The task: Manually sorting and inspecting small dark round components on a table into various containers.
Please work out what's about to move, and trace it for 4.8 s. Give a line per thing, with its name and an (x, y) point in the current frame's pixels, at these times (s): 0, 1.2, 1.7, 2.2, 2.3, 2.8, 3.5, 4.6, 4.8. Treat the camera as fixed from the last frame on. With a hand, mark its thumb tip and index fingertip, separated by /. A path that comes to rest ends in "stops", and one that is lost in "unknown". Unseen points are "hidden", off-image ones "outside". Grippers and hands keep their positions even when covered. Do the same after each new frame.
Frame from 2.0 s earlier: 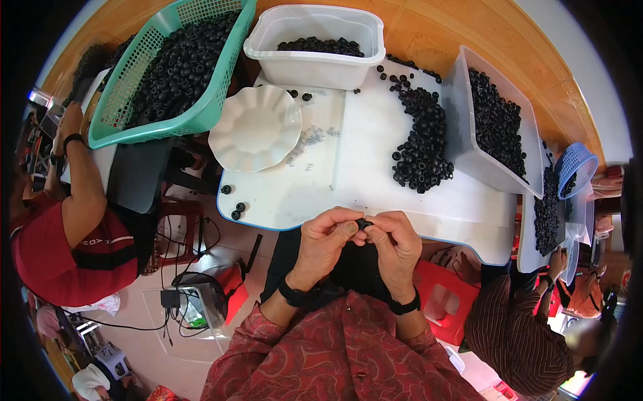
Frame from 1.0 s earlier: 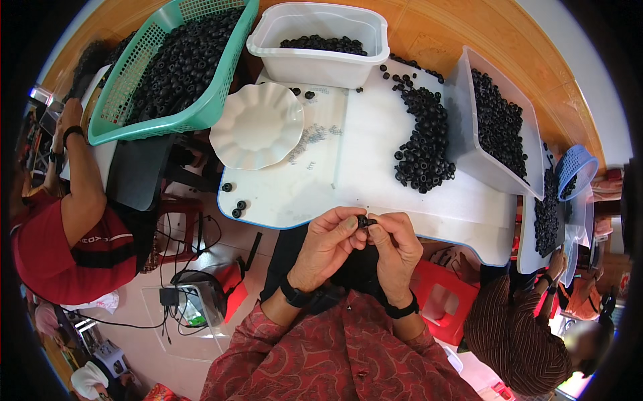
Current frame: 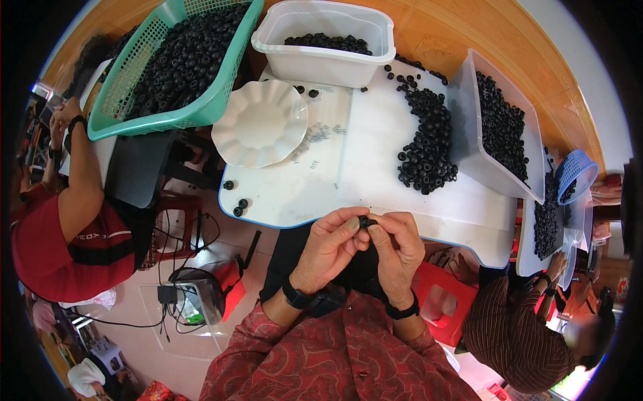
black round plastic ring: (363, 222) (363, 235) (359, 226) (352, 217) stops
small black plastic insert: (372, 223) (368, 236) (367, 228) (366, 226) (368, 225) (366, 224) stops
left hand: (351, 222)/(364, 210) (355, 233)/(364, 222) (349, 226)/(356, 216) (348, 223)/(356, 206) (348, 224)/(356, 205) (346, 225)/(356, 206) (343, 223)/(351, 212) (347, 225)/(354, 210) (348, 224)/(354, 207)
right hand: (373, 227)/(376, 216) (369, 238)/(372, 230) (370, 235)/(368, 226) (371, 232)/(369, 222) (371, 231)/(369, 221) (369, 232)/(368, 221) (366, 232)/(364, 222) (364, 229)/(363, 219) (367, 228)/(368, 218)

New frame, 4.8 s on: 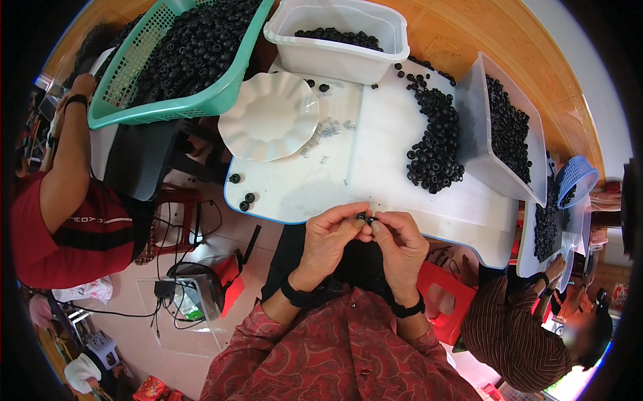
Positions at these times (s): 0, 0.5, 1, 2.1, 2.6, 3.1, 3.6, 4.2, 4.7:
right hand: (377, 226)/(378, 215) (381, 227)/(384, 217) (377, 228)/(382, 218) (376, 228)/(381, 219) (375, 228)/(380, 220) (373, 232)/(379, 221) (371, 235)/(375, 227) stops

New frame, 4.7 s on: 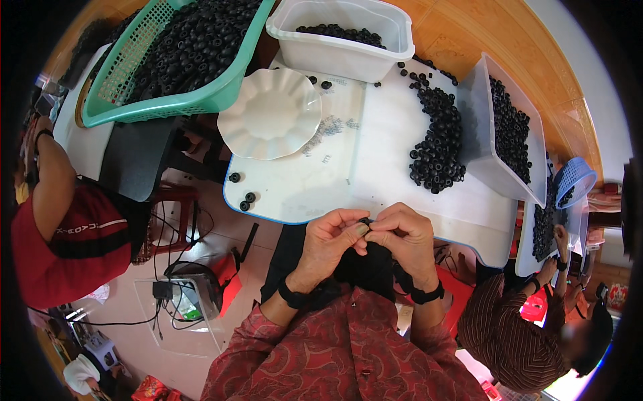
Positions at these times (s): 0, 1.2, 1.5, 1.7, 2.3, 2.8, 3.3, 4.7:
black round plastic ring: (364, 222) (365, 224) (367, 224) (369, 226) (365, 225) (368, 228) (371, 227) (375, 234)
left hand: (358, 224)/(366, 214) (355, 221)/(359, 205) (365, 235)/(366, 205) (370, 250)/(370, 204) (370, 249)/(367, 202) (370, 246)/(372, 210) (364, 231)/(369, 207) (378, 259)/(382, 211)
right hand: (370, 236)/(375, 227) (366, 235)/(366, 211) (368, 235)/(372, 213) (369, 236)/(375, 215) (367, 233)/(376, 214) (369, 237)/(380, 220) (367, 239)/(380, 222) (371, 244)/(387, 224)

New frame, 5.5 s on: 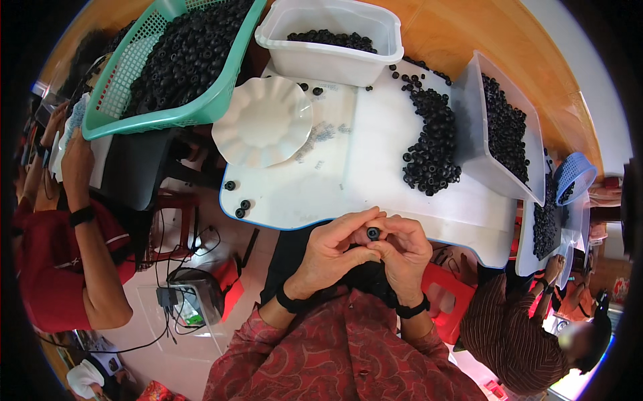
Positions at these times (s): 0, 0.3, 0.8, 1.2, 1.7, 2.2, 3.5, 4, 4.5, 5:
black round plastic ring: (373, 234) (374, 232) (368, 206) (362, 187) hidden hidden hidden hidden hidden hidden
left hand: (375, 256)/(375, 209) (368, 244)/(369, 209) (365, 229)/(370, 224) (357, 177)/(362, 181) (341, 32)/(346, 40) (314, 168)/(309, 160) (364, 191)/(364, 190) (366, 195)/(367, 189) (385, 191)/(387, 186) (391, 169)/(396, 156)
right hand: (372, 242)/(386, 224) (371, 243)/(382, 224) (374, 238)/(378, 232) (385, 216)/(389, 215) (382, 209)/(386, 209) (381, 211)/(385, 210) (405, 177)/(410, 158) (386, 201)/(386, 191) (396, 206)/(399, 199) (397, 202)/(401, 198)

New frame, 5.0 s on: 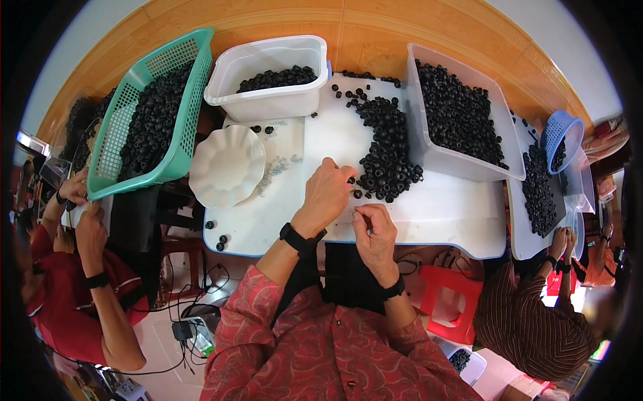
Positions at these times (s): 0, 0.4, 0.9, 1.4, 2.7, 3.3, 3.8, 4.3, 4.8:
black round plastic ring: (352, 180) (338, 192) (324, 218) (324, 226) (326, 244) (320, 243) (318, 240) (318, 236) (323, 238)
small black plastic insert: hidden hidden hidden hidden hidden hidden (355, 215) (337, 232) (330, 237)
left hand: (349, 185)/(352, 172) (336, 197)/(344, 187) (316, 216)/(329, 208) (316, 224)/(330, 216) (320, 243)/(331, 237) (314, 240)/(325, 234) (313, 239)/(322, 229) stops
right hand: (359, 215)/(360, 210) (359, 215)/(361, 210) (347, 229)/(349, 223) (338, 233)/(338, 227) (344, 233)/(345, 230) (370, 200)/(370, 194) (357, 218)/(353, 208) (341, 236)/(338, 228) (333, 239)/(330, 231)

